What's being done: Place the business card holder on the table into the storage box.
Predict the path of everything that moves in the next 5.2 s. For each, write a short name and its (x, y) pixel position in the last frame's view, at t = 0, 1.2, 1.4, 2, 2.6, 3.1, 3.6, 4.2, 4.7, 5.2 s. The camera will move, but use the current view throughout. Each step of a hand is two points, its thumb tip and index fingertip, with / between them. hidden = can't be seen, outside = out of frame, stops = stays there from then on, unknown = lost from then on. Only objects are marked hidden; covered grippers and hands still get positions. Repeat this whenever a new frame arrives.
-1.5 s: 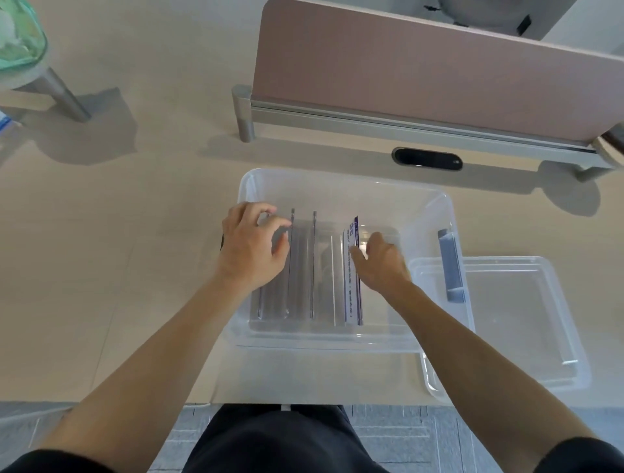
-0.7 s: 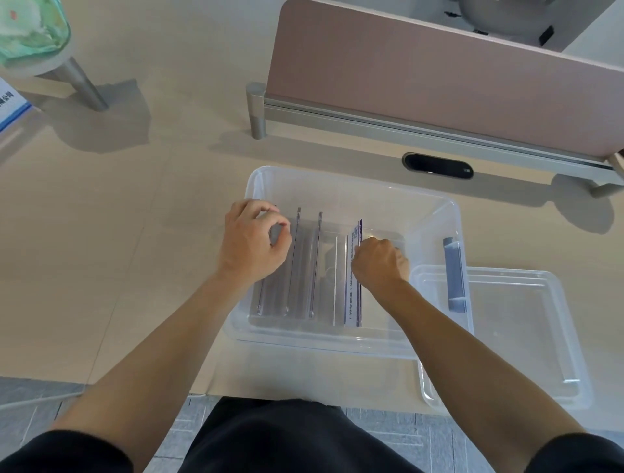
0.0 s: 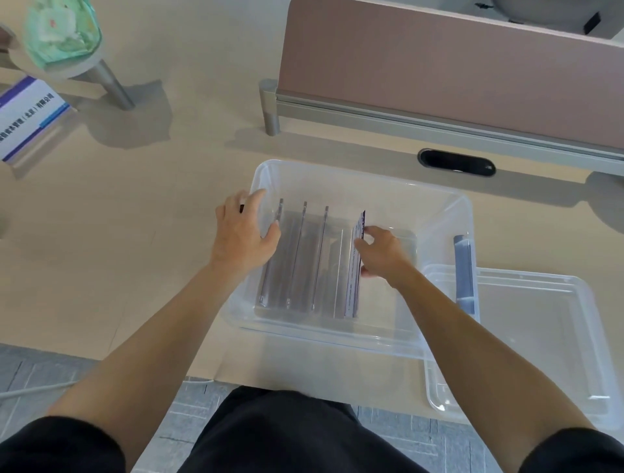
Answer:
clear acrylic card holder with purple and white card: (357, 265) (345, 262) (346, 263) (342, 255) stops
clear acrylic card holder with purple and white card: hidden outside outside outside outside outside outside outside outside (41, 167)
left hand: (275, 223)/(262, 197) (269, 222)/(256, 187) (269, 220)/(257, 186) (195, 230)/(198, 227) outside outside outside outside outside outside
right hand: (359, 242)/(359, 231) (348, 242)/(348, 229) (349, 241)/(349, 229) (241, 199)/(265, 208) outside outside outside outside outside outside

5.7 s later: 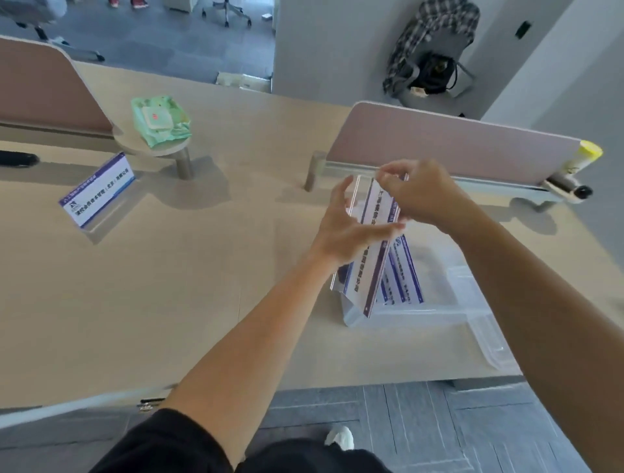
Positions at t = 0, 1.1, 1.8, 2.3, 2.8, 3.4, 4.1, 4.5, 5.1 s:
clear acrylic card holder with purple and white card: (369, 244) (460, 250) (436, 261) (434, 264) (422, 270) (420, 271) (422, 278) stops
left hand: (402, 229)/(352, 177) (481, 270)/(455, 253) (446, 285)/(442, 287) (442, 286)/(439, 286) (384, 258)/(372, 250) (376, 259)/(350, 242) (371, 251)/(356, 251) (306, 286)/(298, 286) (131, 269)/(114, 274)
right hand: (377, 169)/(373, 168) (460, 210)/(457, 223) (425, 243)/(430, 252) (413, 231)/(424, 251) (423, 256)/(417, 269) (418, 254)/(411, 269) (429, 232)/(433, 243) (372, 250)/(382, 257) (226, 203)/(234, 210)

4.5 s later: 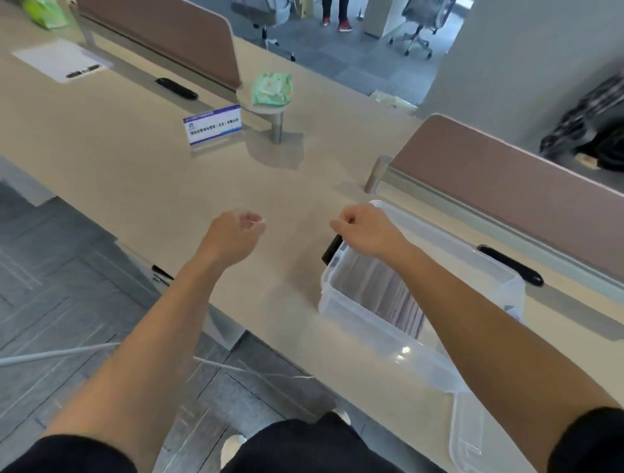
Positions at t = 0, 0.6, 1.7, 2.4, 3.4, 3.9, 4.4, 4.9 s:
clear acrylic card holder with purple and white card: (214, 126) (214, 126) (216, 123) (208, 121) (362, 138) (428, 213) (530, 268) (468, 316)
left hand: (263, 220)/(262, 221) (173, 156)/(166, 158) (193, 119)/(191, 124) (177, 105)/(182, 115) (354, 153)/(354, 148) (434, 250)/(408, 208) (536, 289)/(494, 260) (430, 305)/(435, 281)
right hand: (335, 220)/(346, 236) (257, 144)/(263, 154) (228, 109)/(234, 118) (235, 100)/(235, 118) (390, 65)/(387, 88) (456, 172)/(457, 196) (549, 251)/(546, 264) (481, 300)/(482, 305)

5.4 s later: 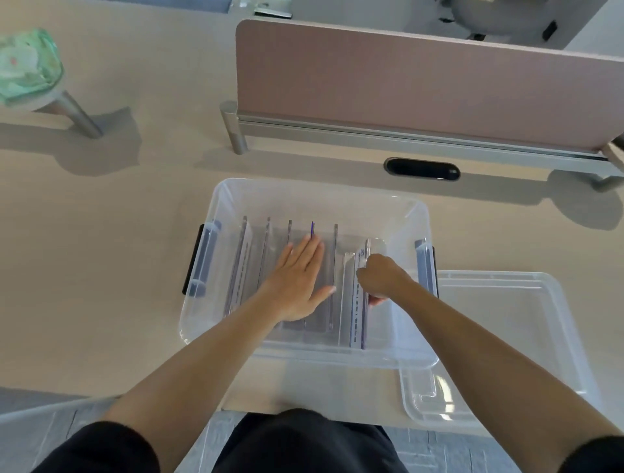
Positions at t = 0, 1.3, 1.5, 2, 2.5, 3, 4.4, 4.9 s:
clear acrylic card holder with purple and white card: (359, 295) (361, 291) (361, 291) (359, 291) (357, 291) (358, 291) (357, 281) (358, 280)
left hand: (334, 284)/(320, 240) (310, 252)/(310, 255) (309, 239)/(308, 253) (317, 235)/(306, 230) (305, 253)/(306, 246) (310, 248)/(310, 242) (319, 262)/(311, 234) (319, 259)/(316, 232)
right hand: (367, 275)/(366, 283) (366, 276)/(365, 284) (366, 283)/(366, 284) (364, 271)/(364, 282) (362, 271)/(359, 286) (362, 272)/(363, 284) (354, 256)/(360, 274) (354, 255)/(360, 275)

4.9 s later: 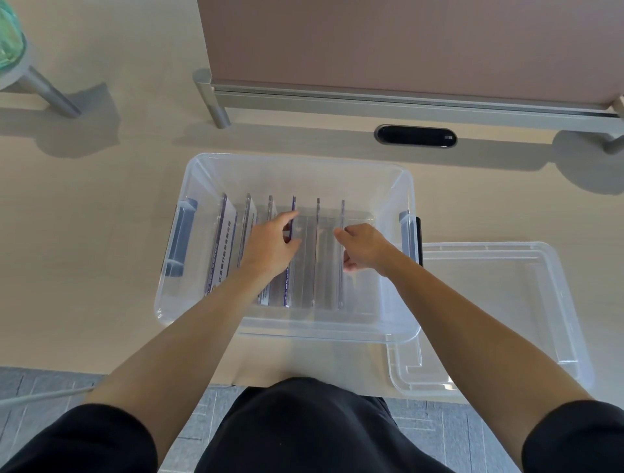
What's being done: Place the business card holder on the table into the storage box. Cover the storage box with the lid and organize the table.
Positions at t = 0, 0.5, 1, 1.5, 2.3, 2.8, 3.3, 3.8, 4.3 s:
clear acrylic card holder with purple and white card: (342, 256) (341, 256) (341, 239) stops
clear plastic storage box lid: (486, 317) (486, 317) (486, 317) (485, 329) (512, 316) outside hidden (262, 330) (269, 290)
left hand: (300, 235)/(296, 207) (306, 241)/(297, 211) (453, 246)/(455, 227) (466, 283)/(438, 242) (483, 259)/(468, 233) outside/(620, 271) outside/(572, 291) (229, 338)/(215, 303) (250, 335)/(241, 322)
right hand: (337, 230)/(343, 250) (341, 235)/(344, 249) (502, 238)/(509, 247) (497, 262)/(494, 234) (525, 252)/(519, 232) outside outside (308, 325)/(328, 303) (308, 348)/(324, 322)

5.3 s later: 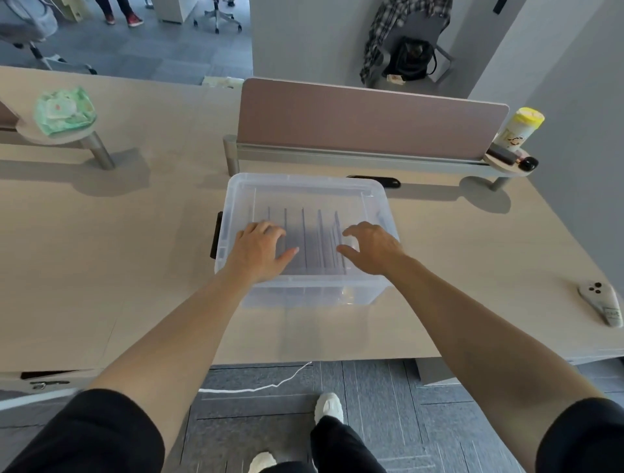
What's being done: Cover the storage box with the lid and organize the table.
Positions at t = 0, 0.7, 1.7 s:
left hand: (295, 249)/(281, 235) (312, 224)/(300, 197) (240, 213)/(227, 229)
right hand: (338, 245)/(345, 232) (317, 228)/(321, 201) (374, 212)/(386, 231)

